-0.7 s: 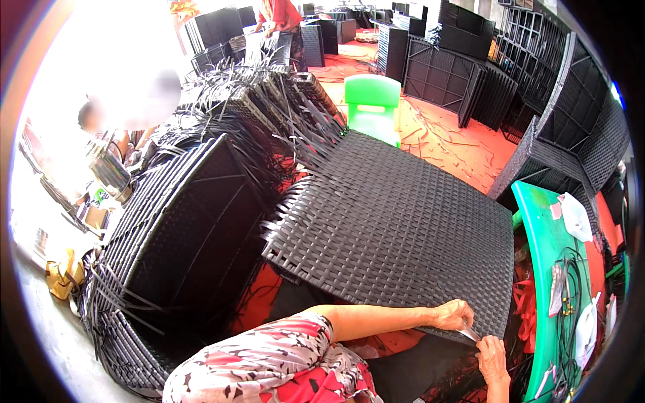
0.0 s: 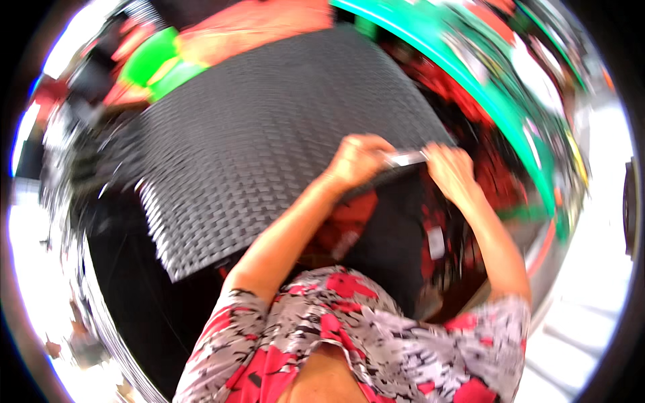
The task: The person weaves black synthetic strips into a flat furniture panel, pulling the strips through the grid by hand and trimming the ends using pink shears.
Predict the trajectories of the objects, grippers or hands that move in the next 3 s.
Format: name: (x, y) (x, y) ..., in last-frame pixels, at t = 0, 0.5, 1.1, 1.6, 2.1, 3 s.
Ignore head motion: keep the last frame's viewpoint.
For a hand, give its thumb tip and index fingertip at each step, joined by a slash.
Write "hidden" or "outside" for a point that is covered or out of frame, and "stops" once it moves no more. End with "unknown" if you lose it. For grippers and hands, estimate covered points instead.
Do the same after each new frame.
pointed metal weaving tool: (401, 158) (402, 163) (397, 162) (362, 151) (366, 151) (425, 129)
thin black synthetic strip: hidden hidden (401, 161) (387, 153) (311, 226) hidden
left hand: (385, 158)/(391, 151) (383, 162)/(389, 157) (385, 163)/(390, 160) (342, 162)/(346, 158) (345, 161)/(350, 158) (424, 168)/(415, 158)
right hand: (432, 155)/(436, 156) (354, 229)/(362, 226) (398, 174)/(402, 163) (397, 171)/(405, 174) (335, 242)/(338, 232) (447, 162)/(447, 152)

